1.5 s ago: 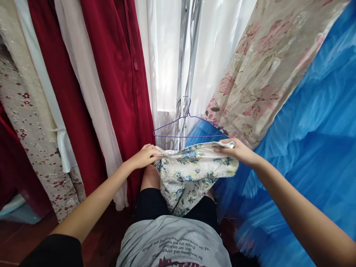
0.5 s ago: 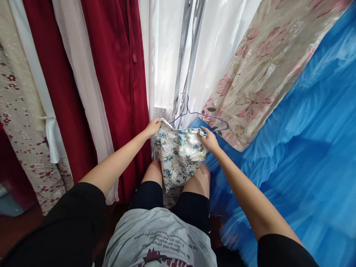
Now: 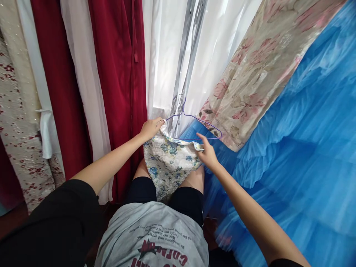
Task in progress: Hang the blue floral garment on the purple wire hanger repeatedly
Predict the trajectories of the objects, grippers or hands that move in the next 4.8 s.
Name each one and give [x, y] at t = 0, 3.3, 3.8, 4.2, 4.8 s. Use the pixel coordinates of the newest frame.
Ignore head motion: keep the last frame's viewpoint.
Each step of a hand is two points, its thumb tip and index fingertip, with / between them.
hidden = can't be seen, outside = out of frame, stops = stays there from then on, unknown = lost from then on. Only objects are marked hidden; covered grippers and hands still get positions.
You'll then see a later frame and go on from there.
blue floral garment: [170, 159] hidden [163, 153] [163, 155] [167, 154]
right hand: [194, 148]/[193, 138] [176, 177]/[172, 177] [171, 158]/[171, 164] [178, 161]/[181, 169] [173, 134]/[174, 138]

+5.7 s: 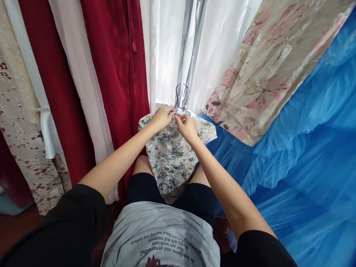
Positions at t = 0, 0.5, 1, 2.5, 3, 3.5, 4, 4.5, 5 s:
blue floral garment: [172, 151] [172, 146] [171, 167] [174, 151] [177, 146] [178, 143] [128, 177] [154, 183] [179, 146]
purple wire hanger: [179, 108] [179, 108] [179, 108] [179, 108] [179, 108] [181, 101] [114, 118] [166, 130] [189, 95]
left hand: [173, 113]/[177, 113] [150, 97]/[152, 97] [159, 143]/[159, 144] [142, 136]/[142, 138] [148, 112]/[149, 105] [160, 108]/[157, 111] [135, 97]/[142, 117] [201, 133]/[203, 132] [149, 124]/[158, 127]
right hand: [177, 117]/[179, 119] [176, 131]/[180, 136] [182, 159]/[186, 160] [194, 118]/[198, 122] [198, 116]/[199, 120] [214, 108]/[214, 116] [174, 140]/[171, 133] [214, 139]/[210, 143] [220, 117]/[218, 118]

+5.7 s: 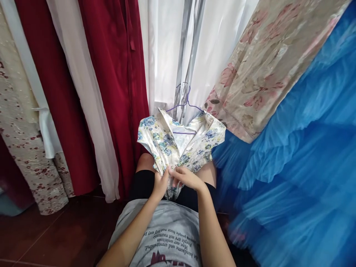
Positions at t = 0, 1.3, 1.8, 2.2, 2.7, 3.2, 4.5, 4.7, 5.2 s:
blue floral garment: [178, 152] [183, 150] [180, 144] [181, 149] [173, 146] [189, 145] [197, 186] [183, 170] [170, 151]
left hand: [169, 165]/[169, 162] [176, 169]/[173, 165] [176, 174]/[180, 175] [183, 118]/[187, 112] [139, 110]/[141, 112] [176, 144]/[177, 146] unknown
right hand: [172, 167]/[174, 175] [181, 171]/[182, 175] [191, 114]/[192, 115] [191, 116]/[190, 120] [178, 142]/[180, 145] [190, 149]/[190, 152] [196, 175]/[199, 174] [199, 155]/[196, 153] [192, 131]/[193, 134]

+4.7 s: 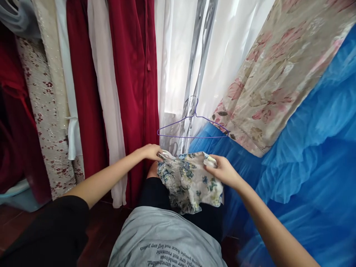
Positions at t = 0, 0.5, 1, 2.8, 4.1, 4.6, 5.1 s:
blue floral garment: [188, 180] [176, 159] [178, 162] [184, 155] hidden hidden [177, 157]
purple wire hanger: [194, 121] [194, 121] [194, 121] [192, 118] hidden hidden [183, 122]
left hand: [163, 163]/[160, 160] [155, 129]/[153, 129] [157, 130]/[156, 132] [173, 110]/[172, 116] unknown
right hand: [205, 166]/[202, 163] [199, 141]/[200, 144] [201, 142]/[201, 146] unknown

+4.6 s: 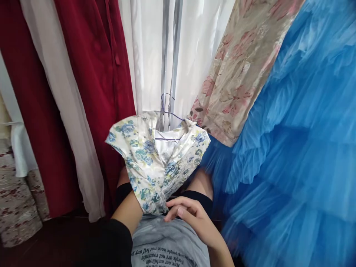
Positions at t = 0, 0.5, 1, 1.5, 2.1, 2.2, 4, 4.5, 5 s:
blue floral garment: hidden [157, 157] [164, 157] [162, 158] [163, 154] [162, 154] [163, 187] [178, 176] [160, 162]
right hand: [177, 208]/[166, 205] [164, 169]/[167, 173] [174, 171]/[180, 179] [163, 173]/[165, 178] [168, 140]/[170, 144] [169, 129]/[169, 131] [163, 172]/[167, 176] [201, 147]/[203, 150] [176, 128]/[177, 127]

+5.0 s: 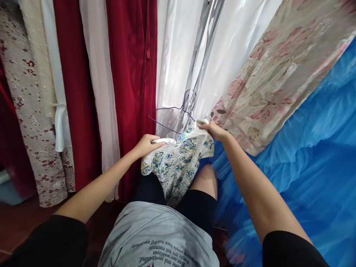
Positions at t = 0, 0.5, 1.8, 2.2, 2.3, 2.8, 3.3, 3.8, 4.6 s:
blue floral garment: [177, 158] [175, 150] [131, 170] [154, 160] [176, 149] [177, 151] [179, 152] [185, 154] [184, 147]
purple wire hanger: [178, 115] [178, 115] [138, 114] [180, 118] [206, 111] [196, 116] stops
left hand: [164, 144]/[155, 147] [149, 125]/[149, 124] [164, 92]/[160, 111] [193, 119]/[191, 116] unknown
right hand: [198, 127]/[198, 126] [200, 125]/[201, 126] [183, 141]/[182, 118] [200, 143]/[204, 131] [213, 140]/[219, 133] [211, 141]/[216, 127] [181, 163]/[181, 172] [184, 170]/[184, 180] [199, 120]/[195, 124]

